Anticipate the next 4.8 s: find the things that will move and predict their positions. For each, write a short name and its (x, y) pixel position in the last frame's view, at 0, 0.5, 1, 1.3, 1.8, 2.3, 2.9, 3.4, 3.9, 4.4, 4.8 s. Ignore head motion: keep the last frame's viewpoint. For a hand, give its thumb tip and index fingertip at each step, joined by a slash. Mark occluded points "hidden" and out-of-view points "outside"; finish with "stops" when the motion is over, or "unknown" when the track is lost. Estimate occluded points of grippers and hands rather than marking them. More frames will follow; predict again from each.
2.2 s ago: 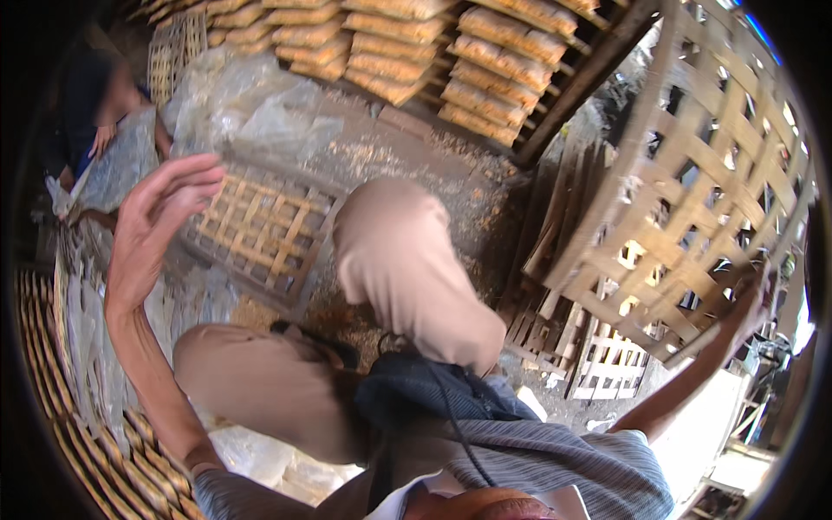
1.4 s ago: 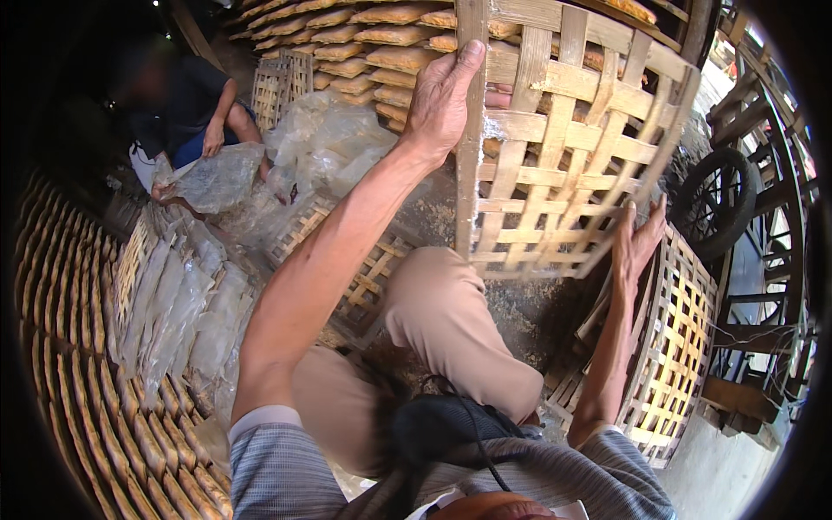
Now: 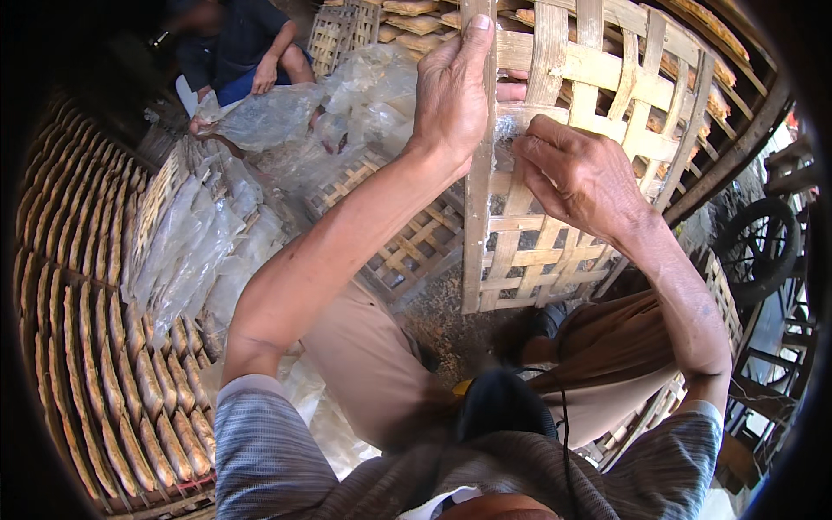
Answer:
woven bamboo tray: (581, 156) (576, 151) (600, 169) (587, 182) (563, 188) (561, 197) (516, 201) (529, 192) (515, 157) (519, 166) (522, 164)
left hand: (483, 17)/(520, 43) (484, 25)/(509, 45) (503, 39)/(531, 70) (514, 72)/(535, 97) (517, 110)/(530, 131) (512, 127)/(522, 149) (489, 118)/(505, 134) (459, 102)/(475, 120) (411, 73)/(438, 88) (430, 77)/(447, 92) (410, 64)/(434, 78)
right hand: (536, 166)/(534, 156) (563, 104)/(565, 92) (589, 150)/(590, 140) (556, 113)/(552, 98) (550, 127)/(553, 139) (551, 108)/(560, 92) (564, 109)/(559, 55) (561, 120)/(567, 72) (622, 76)/(653, 47) (600, 102)/(620, 45) (621, 93)/(652, 36)

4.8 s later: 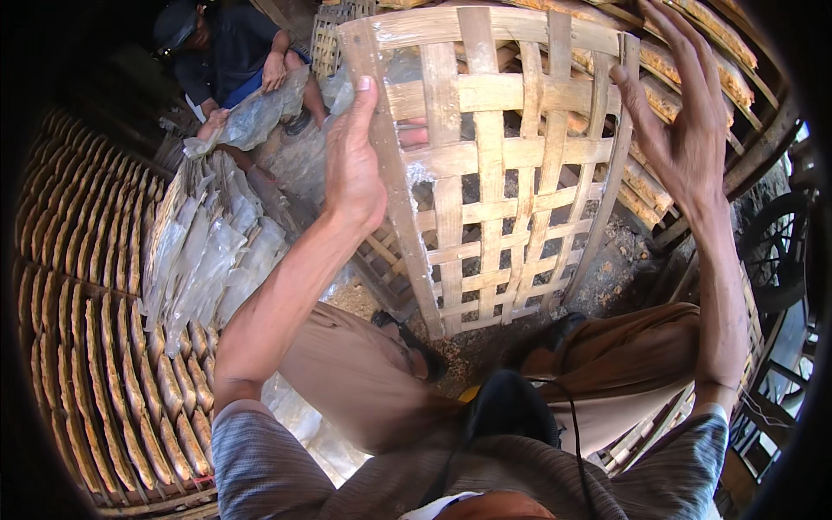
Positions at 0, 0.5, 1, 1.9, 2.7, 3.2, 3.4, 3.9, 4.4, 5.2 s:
woven bamboo tray: (504, 175) (520, 164) (572, 146) (587, 149) (596, 168) (590, 164) (595, 159) (594, 177) (620, 172) (598, 230)
left hand: (361, 80)/(400, 86) (356, 63)/(402, 66) (458, 157)/(457, 137) (501, 165)/(491, 142) (513, 158)/(511, 159) (503, 173)/(499, 164) (497, 160)/(499, 147) (501, 197)/(502, 178) (485, 228)/(477, 192) (325, 196)/(321, 174)
right hand: (615, 83)/(647, 5) (654, 83)/(642, 100) (701, 89)/(683, 80) (713, 99)/(700, 95) unknown

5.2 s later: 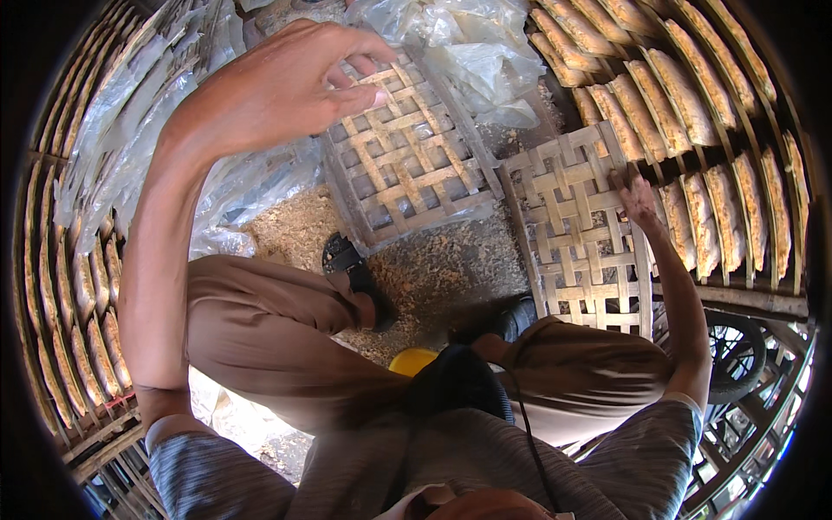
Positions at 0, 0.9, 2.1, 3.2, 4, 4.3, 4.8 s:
woven bamboo tray: (581, 240) (561, 235) stops
translucent plastic sheet: (487, 75) (478, 60) (669, 278) (632, 150) (687, 255) (680, 316) (686, 291)
left hand: (376, 93)/(374, 57) (326, 134)/(335, 88) (623, 234)/(620, 212) outside (652, 157)/(646, 142) (644, 250)/(638, 237) (549, 256)/(553, 237)
right hand: (616, 191)/(617, 170) (522, 68)/(525, 67) (691, 210)/(665, 172) (663, 191)/(676, 146) (722, 229)/(722, 222) (709, 230)/(742, 197) (735, 231)/(722, 210)

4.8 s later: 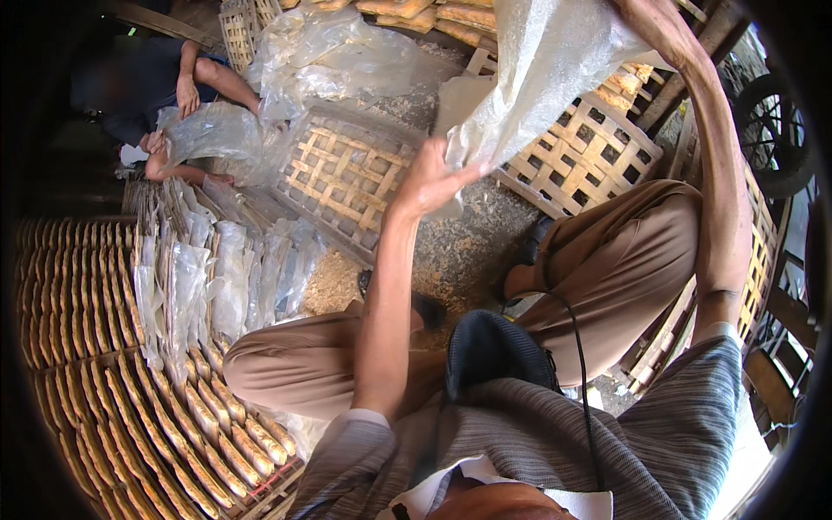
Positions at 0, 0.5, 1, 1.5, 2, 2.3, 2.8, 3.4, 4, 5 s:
translucent plastic sheet: (533, 78) (522, 132) (409, 68) (425, 32) (449, 13) (468, 24) (413, 161) (458, 84) (419, 82) (427, 51)
left hand: (484, 170)/(481, 151) (450, 155)/(446, 143) (383, 65)/(375, 46) (410, 74)/(396, 71) (302, 72)/(307, 66) (393, 75)/(400, 70) (447, 98)/(444, 94) (364, 119)/(324, 50) (322, 83)/(328, 84) (352, 64)/(385, 42)
right hand: outside (484, 81)/(481, 36) (460, 39)/(490, 47) outside/(499, 10) outside outside (488, 140)/(478, 121) outside outside (403, 66)/(391, 3)

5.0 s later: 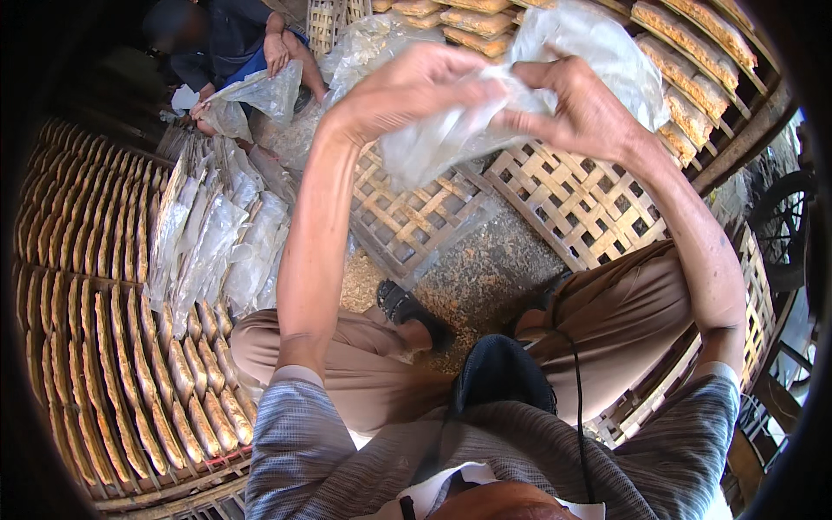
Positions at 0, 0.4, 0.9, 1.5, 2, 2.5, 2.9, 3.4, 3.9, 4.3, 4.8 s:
woven bamboo tray: (578, 201) (578, 201) (578, 201) (578, 201) (578, 201) (578, 201) (571, 185) (575, 182) (582, 178) (567, 178) (561, 171)
translucent plastic sheet: (520, 97) (497, 86) (468, 70) (360, 155) (389, 189) (403, 187) stops
left hand: (475, 91)/(492, 80) (415, 88)/(411, 76) (336, 79)/(326, 62) (365, 253)/(354, 241) (412, 254)/(385, 230) (403, 255)/(376, 238) (359, 294)/(346, 286) (380, 333)/(372, 320) (382, 316)/(380, 306) (392, 287)/(396, 281) (421, 247)/(432, 238)
right hand: (503, 105)/(504, 47) (580, 45)/(582, 54) (552, 46)/(551, 35) (431, 132)/(427, 121) (450, 132)/(467, 135) (527, 161)/(532, 148) (641, 193)/(648, 193) (639, 188)/(648, 186) (650, 186)/(661, 193) (641, 207)/(652, 211) (614, 188)/(628, 188)

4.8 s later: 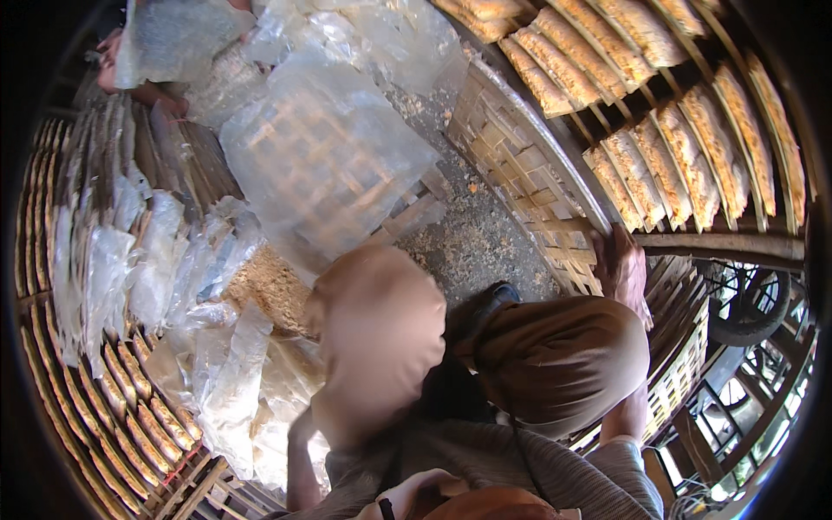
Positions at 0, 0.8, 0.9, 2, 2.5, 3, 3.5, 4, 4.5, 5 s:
woven bamboo tray: (533, 182) (706, 138) (702, 179) (685, 249) (679, 247) (689, 240) (679, 231) stops
left hand: (359, 317)/(372, 293) outside outside (641, 151)/(654, 108) (642, 170)/(647, 125) (661, 161)/(662, 130) (622, 164)/(628, 125) (646, 160)/(649, 125) (606, 168)/(618, 131) (625, 165)/(629, 130)
right hand: (597, 234)/(610, 235) (756, 251)/(742, 238) (767, 272)/(756, 239) (790, 288)/(792, 261) (786, 291)/(789, 265) (786, 291)/(787, 265) (784, 283)/(784, 258) stops

